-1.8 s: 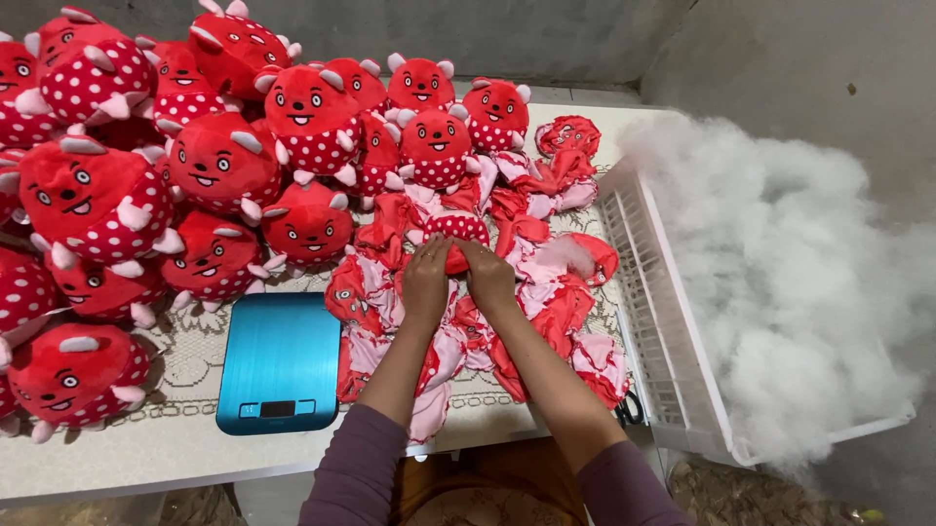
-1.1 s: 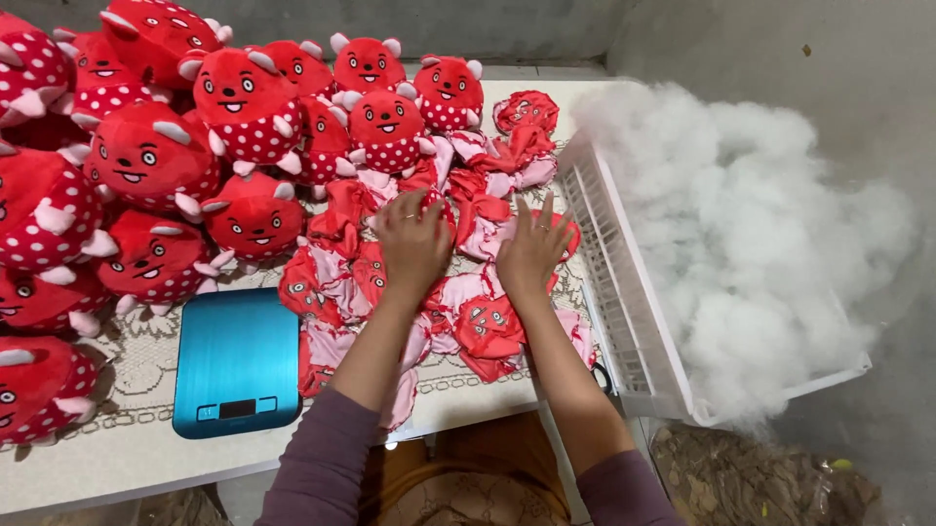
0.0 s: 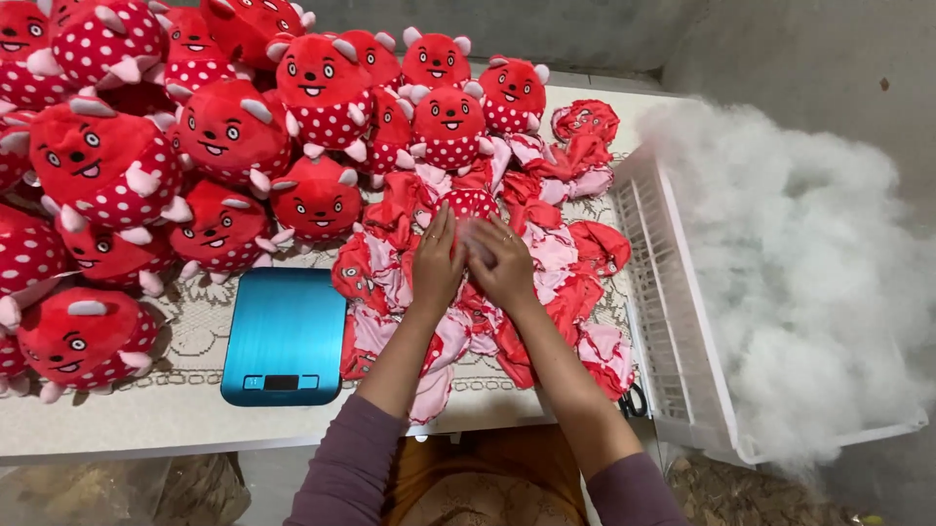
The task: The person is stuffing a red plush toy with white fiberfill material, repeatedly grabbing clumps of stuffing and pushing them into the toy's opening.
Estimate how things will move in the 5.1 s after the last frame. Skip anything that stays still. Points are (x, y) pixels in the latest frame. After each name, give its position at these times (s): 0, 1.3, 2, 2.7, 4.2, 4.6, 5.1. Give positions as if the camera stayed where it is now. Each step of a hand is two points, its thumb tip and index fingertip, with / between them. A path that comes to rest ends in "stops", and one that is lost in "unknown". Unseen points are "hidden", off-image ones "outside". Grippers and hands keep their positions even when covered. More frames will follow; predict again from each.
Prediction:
red polka-dot plush toy, partly stuffed: (468, 216) (453, 224) (464, 228) (461, 236) stops
left hand: (457, 242)/(454, 210) (458, 246)/(458, 217) (449, 255)/(459, 211) (449, 255)/(456, 212) (442, 254)/(452, 217) stops
right hand: (467, 253)/(464, 235) (460, 219)/(453, 204) (483, 241)/(466, 190) (474, 247)/(459, 188) (476, 257)/(449, 203) (467, 234)/(447, 200) (475, 249)/(446, 206)

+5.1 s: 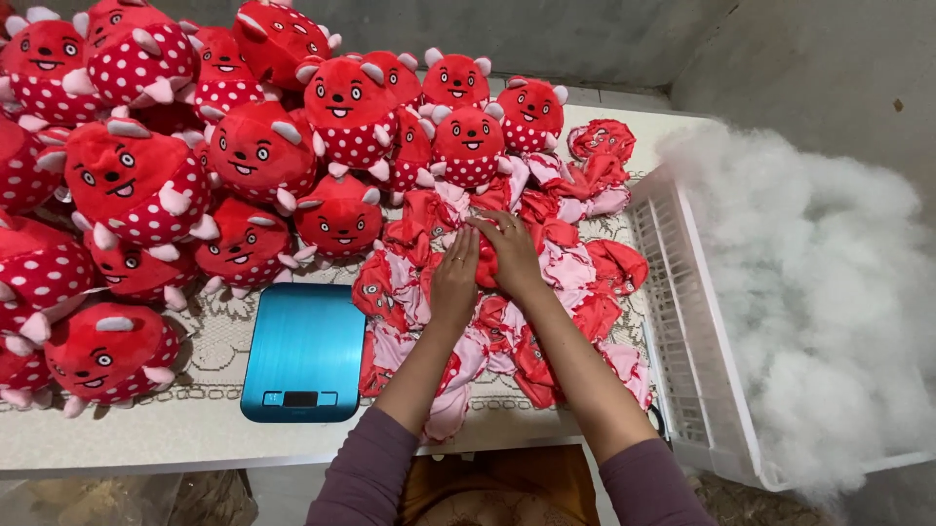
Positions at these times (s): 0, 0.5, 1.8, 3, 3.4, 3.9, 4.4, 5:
red polka-dot plush toy, partly stuffed: (484, 254) (485, 256) (482, 235) (481, 245) (481, 241) (482, 237) (482, 230) (484, 241)
left hand: (464, 267)/(478, 231) (472, 271)/(484, 237) (485, 269)/(487, 235) (469, 265)/(479, 256) (471, 259)/(476, 244) (466, 265)/(474, 245) (465, 264)/(478, 231) (474, 276)/(479, 254)
right hand: (497, 263)/(470, 219) (499, 250)/(474, 217) (501, 265)/(491, 230) (493, 263)/(484, 232) (497, 264)/(487, 241) stops

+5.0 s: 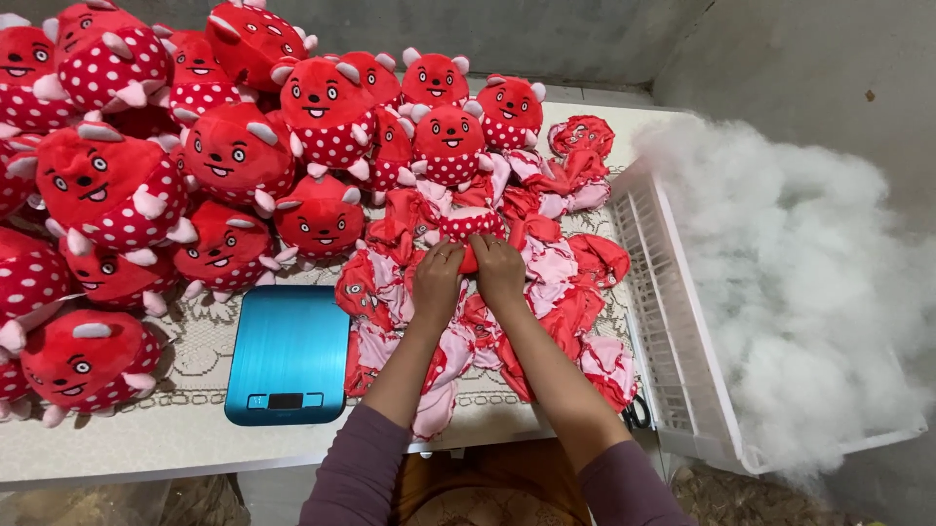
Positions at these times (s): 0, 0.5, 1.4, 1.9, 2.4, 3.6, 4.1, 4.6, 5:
left hand: (460, 273)/(464, 251) (447, 257)/(457, 232) (452, 257)/(463, 241) (452, 252)/(464, 226) (452, 248)/(464, 217) (450, 254)/(462, 226) (485, 265)/(468, 218) (662, 274)/(673, 232) (705, 308)/(722, 270)
right hand: (480, 245)/(470, 237) (475, 243)/(468, 231) (481, 248)/(469, 224) (480, 249)/(469, 226) (480, 246)/(469, 214) (484, 260)/(470, 222) (495, 268)/(485, 230) (695, 272)/(731, 239) (711, 328)/(707, 295)

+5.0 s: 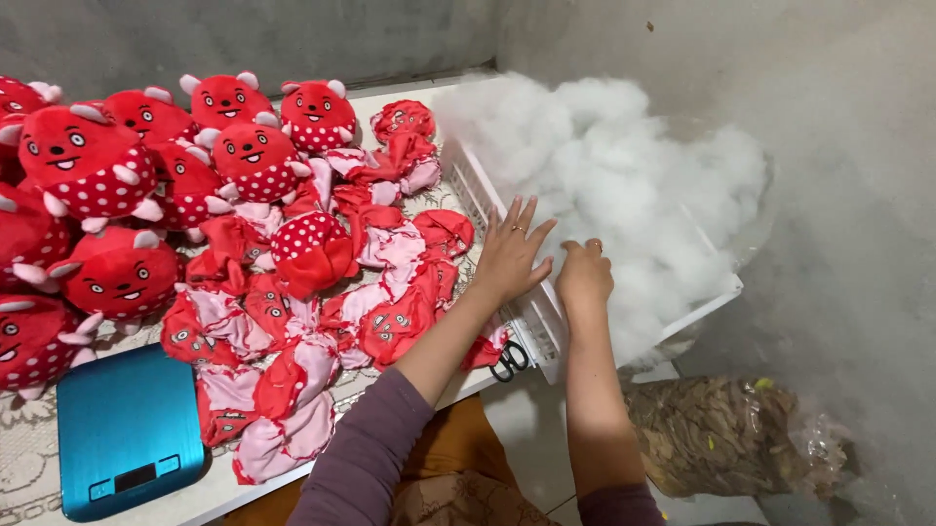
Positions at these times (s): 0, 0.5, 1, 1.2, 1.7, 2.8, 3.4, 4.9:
large clump of white fiberfill: hidden hidden (602, 283) (591, 261) (562, 252) (513, 249) (408, 211) (415, 213)
left hand: (550, 260)/(554, 221) (565, 283)/(564, 263) (590, 323)/(605, 232) (565, 287)/(589, 225) (535, 261)/(545, 225) (495, 252)/(494, 221) (393, 226)/(378, 188) (377, 261)/(368, 204)
right hand: (573, 276)/(563, 247) (582, 235)/(577, 226) (607, 272)/(605, 252) (591, 250)/(592, 231) (581, 274)/(608, 221) (527, 279)/(555, 193) (446, 235)/(439, 201) (392, 249)/(396, 218)

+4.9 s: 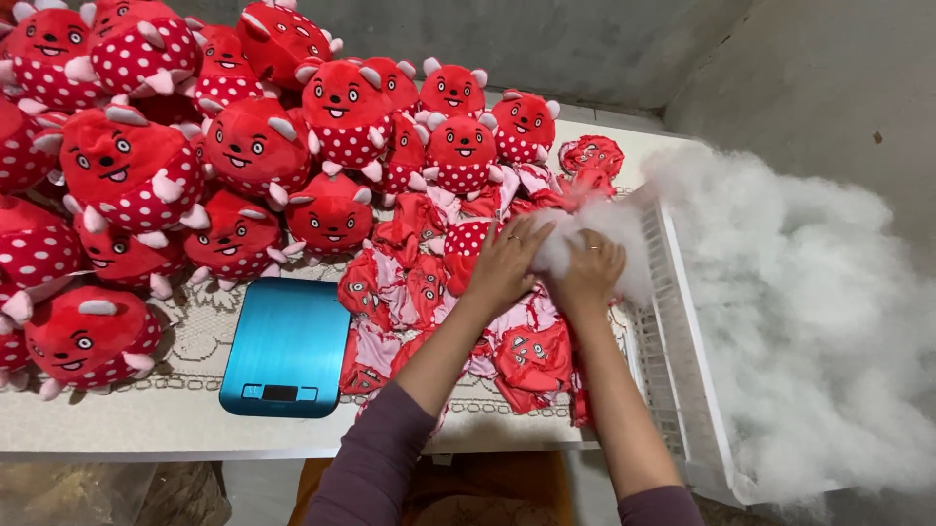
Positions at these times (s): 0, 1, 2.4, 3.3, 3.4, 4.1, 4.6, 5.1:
small tuft of white fiberfill: hidden hidden hidden (543, 238) (540, 237) (470, 261) (468, 258) hidden
left hand: (534, 276)/(553, 223) (508, 250)/(511, 241) (503, 273)/(492, 221) (472, 256)/(474, 231) (472, 254)/(472, 229) (462, 256)/(458, 226) (460, 257)/(461, 228) (476, 283)/(478, 227)
right hand: (548, 269)/(564, 242) (522, 274)/(523, 240) (520, 241)/(516, 215) (550, 220)/(550, 220) (561, 228)/(554, 198) (472, 267)/(466, 260) (472, 250)/(473, 230) (494, 247)/(497, 224)

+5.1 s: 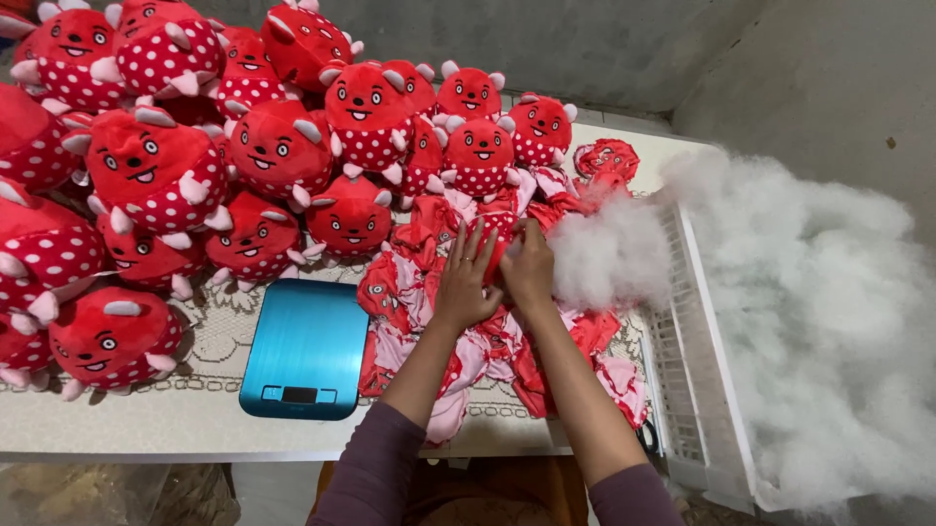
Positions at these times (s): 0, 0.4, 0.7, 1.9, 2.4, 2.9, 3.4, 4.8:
left hand: (493, 287)/(497, 231) (472, 272)/(479, 228) (474, 270)/(492, 235) (492, 270)/(491, 234) (472, 267)/(490, 241) (473, 275)/(476, 229) (487, 271)/(487, 244) (475, 265)/(474, 228)
right hand: (512, 251)/(515, 228) (489, 261)/(488, 252) (497, 224)/(494, 219) (509, 239)/(492, 222) (494, 244)/(491, 208) (498, 261)/(484, 200) (499, 246)/(484, 215) (506, 234)/(503, 207)

